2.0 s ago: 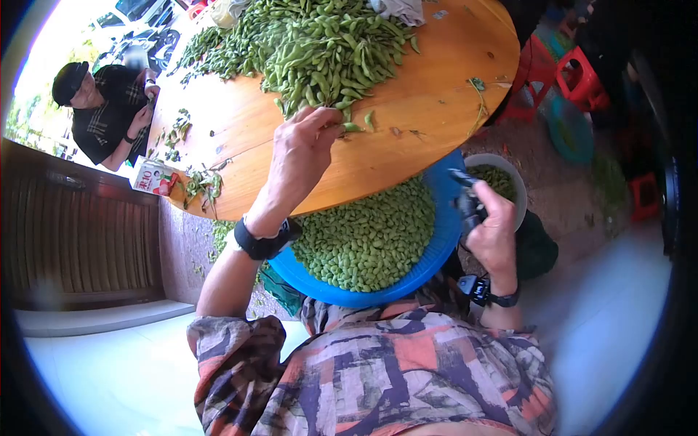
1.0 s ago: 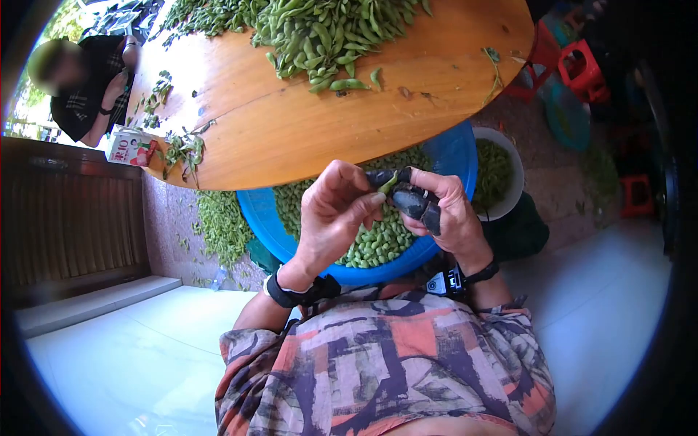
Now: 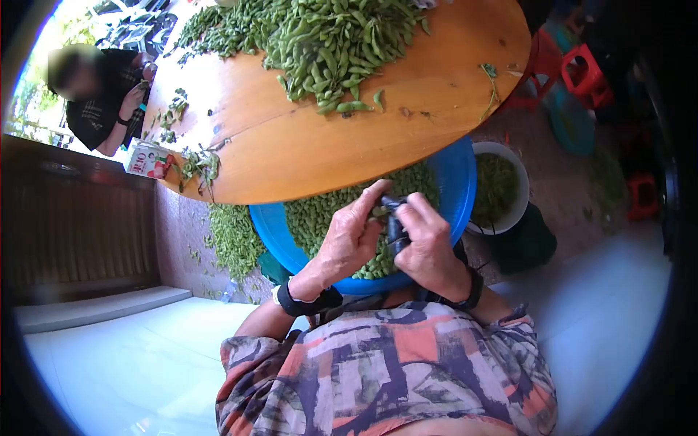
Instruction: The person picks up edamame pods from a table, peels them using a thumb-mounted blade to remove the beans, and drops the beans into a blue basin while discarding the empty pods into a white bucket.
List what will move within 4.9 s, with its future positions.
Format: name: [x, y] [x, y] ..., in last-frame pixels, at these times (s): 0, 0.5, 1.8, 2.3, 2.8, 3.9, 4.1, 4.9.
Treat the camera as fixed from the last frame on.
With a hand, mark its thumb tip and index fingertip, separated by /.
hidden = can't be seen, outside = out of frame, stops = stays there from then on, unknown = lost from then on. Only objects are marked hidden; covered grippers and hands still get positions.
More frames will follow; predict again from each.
green edamame pod: [351, 107] [355, 106] [394, 202] [394, 211] [394, 203] [478, 177] hidden hidden
small green edamame pod: [378, 99] [378, 99] [378, 99] [378, 99] [378, 99] [378, 99] [378, 99] [403, 180]
left hand: [376, 220]/[388, 183] [339, 107]/[345, 103] [385, 217]/[382, 209] [402, 222]/[397, 217] [390, 202]/[397, 216] [393, 217]/[402, 213] [370, 118]/[374, 110] [400, 188]/[399, 166]
right hand: [405, 237]/[395, 214] [530, 203]/[529, 176] [412, 206]/[405, 207] [410, 218]/[401, 205] [412, 219]/[405, 201] [497, 206]/[489, 190] [537, 202]/[534, 176] [435, 194]/[422, 200]

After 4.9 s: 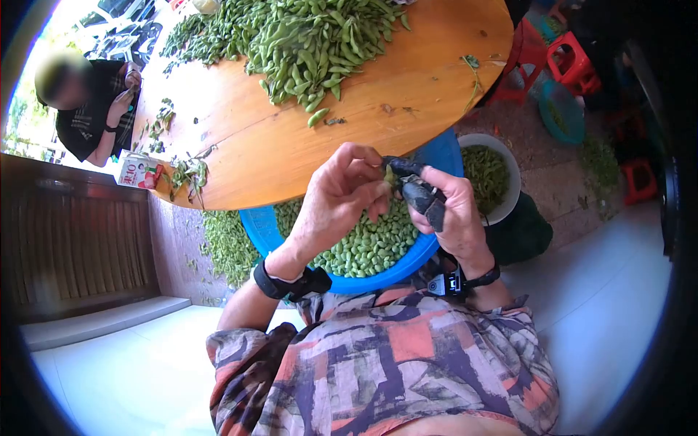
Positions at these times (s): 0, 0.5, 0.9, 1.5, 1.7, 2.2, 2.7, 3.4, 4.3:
small green edamame pod: [388, 177] [384, 202] [381, 216] hidden hidden hidden [506, 164] hidden hidden
green edamame pod: [317, 117] [317, 117] [317, 117] [317, 117] [317, 117] [317, 117] [317, 117] [329, 137] [389, 179]
left hand: [384, 184]/[381, 162] [377, 204]/[361, 174] [375, 215]/[372, 195] [344, 217]/[351, 214] [366, 221]/[366, 221] [357, 213]/[355, 205] [307, 133]/[315, 118] [319, 143]/[329, 140] [383, 188]/[386, 186]
right hand: [419, 188]/[406, 195] [402, 204]/[390, 209] [401, 221]/[389, 210] [435, 200]/[427, 185] [402, 221]/[393, 206] [427, 200]/[421, 184] [524, 168]/[524, 155] [427, 183]/[406, 165] [414, 178]/[393, 171]

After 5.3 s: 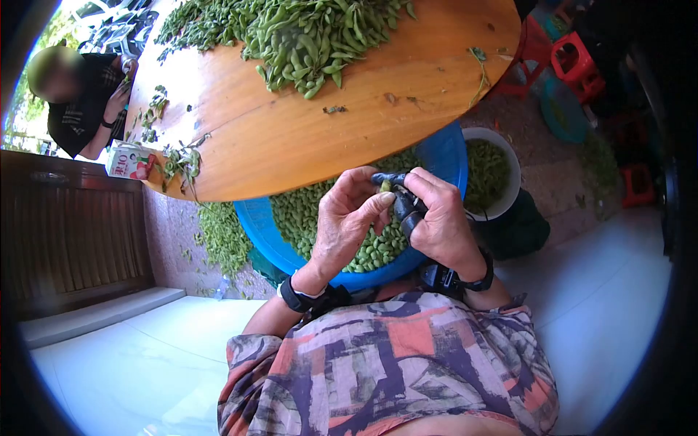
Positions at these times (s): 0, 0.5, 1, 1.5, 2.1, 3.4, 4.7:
green edamame pod: [385, 187] [393, 198] [386, 203] [385, 200] [505, 159] hidden hidden
heap of edamame pods: [316, 38] [316, 38] [316, 38] [316, 38] [316, 38] outside [295, 37]
left hand: [385, 192]/[383, 173] [389, 202]/[395, 196] [378, 193]/[383, 209] [384, 197]/[395, 206] [358, 211]/[369, 210] [372, 28]/[369, 0] [285, 120]/[299, 102]
right hand: [400, 203]/[396, 190] [405, 199]/[398, 184] [407, 194]/[386, 182] [406, 198]/[392, 180] [527, 162]/[529, 150] [467, 54]/[448, 37] [410, 59]/[382, 45]

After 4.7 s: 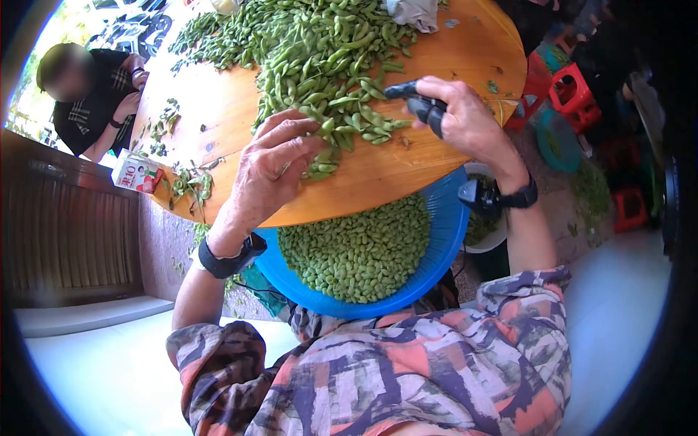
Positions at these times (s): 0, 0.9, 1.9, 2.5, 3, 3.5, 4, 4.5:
cluster of joined edamame pods: hidden hidden [349, 144] [360, 158] [358, 171] [364, 185] [392, 198] [397, 216]
left hand: [307, 157]/[324, 143] [309, 157]/[317, 135] [344, 155]/[347, 157] [365, 159]/[368, 160] [348, 166]/[366, 160] [361, 193]/[377, 167] [387, 228]/[404, 228] [388, 234]/[389, 231]
right hand: [428, 108]/[403, 92] [379, 183]/[373, 160] [374, 155]/[352, 151] [381, 175]/[367, 159] [383, 193]/[372, 170] [378, 209]/[377, 189] [420, 200]/[402, 186] [418, 236]/[407, 221]

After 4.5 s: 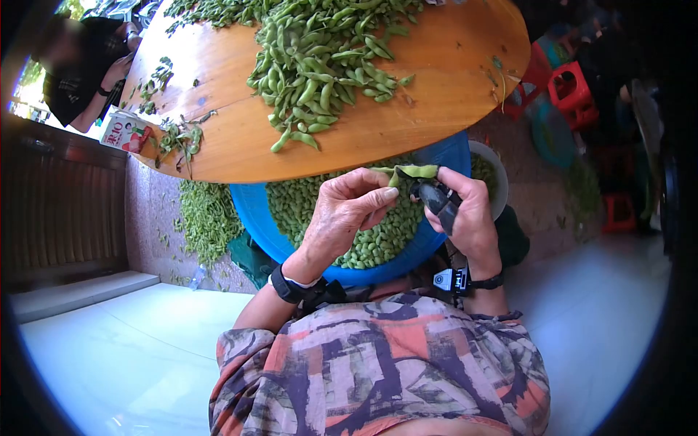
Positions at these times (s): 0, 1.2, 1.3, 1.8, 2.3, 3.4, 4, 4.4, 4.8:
cluster of joined edamame pods: [401, 173] [410, 178] [395, 181] [395, 177] [389, 184] [408, 209] [407, 187] [401, 189] [396, 191]
left hand: [391, 191]/[392, 189] [394, 193]/[393, 204] [394, 195]/[390, 205] [389, 196]/[389, 206] [389, 196]/[394, 203] [385, 217]/[388, 195] [397, 204]/[397, 205] [394, 206]/[391, 215] [397, 215]/[390, 219]
right hand: [423, 195]/[412, 179] [435, 197]/[413, 204] [426, 203]/[409, 209] [413, 202]/[401, 203] [411, 214]/[402, 201] [431, 225]/[425, 218] [422, 221]/[413, 206] [418, 209]/[409, 211] [418, 203]/[402, 208]

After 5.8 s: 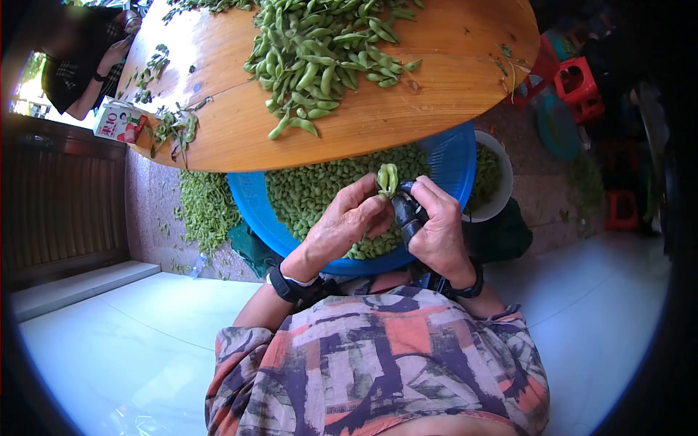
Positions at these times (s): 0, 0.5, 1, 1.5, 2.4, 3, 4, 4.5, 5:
cluster of joined edamame pods: [387, 181] [491, 159] hidden hidden hidden hidden hidden hidden hidden
edamame stalk with pods: hidden hidden hidden [359, 134] [366, 174] [365, 176] [360, 191] [362, 179] [392, 204]
left hand: [386, 196]/[393, 200] [362, 222]/[376, 213] [283, 136]/[282, 131] [368, 157]/[366, 158] [380, 185]/[380, 191] [377, 196]/[379, 203] [362, 191]/[373, 187] [362, 194]/[372, 189] [363, 199]/[371, 181]
right hand: [405, 204]/[403, 195] [509, 176]/[497, 181] [456, 179]/[445, 160] [404, 148]/[385, 160] [395, 189]/[387, 178] [396, 196]/[387, 183] [382, 202]/[384, 184] [384, 196]/[379, 177] [414, 216]/[405, 200]

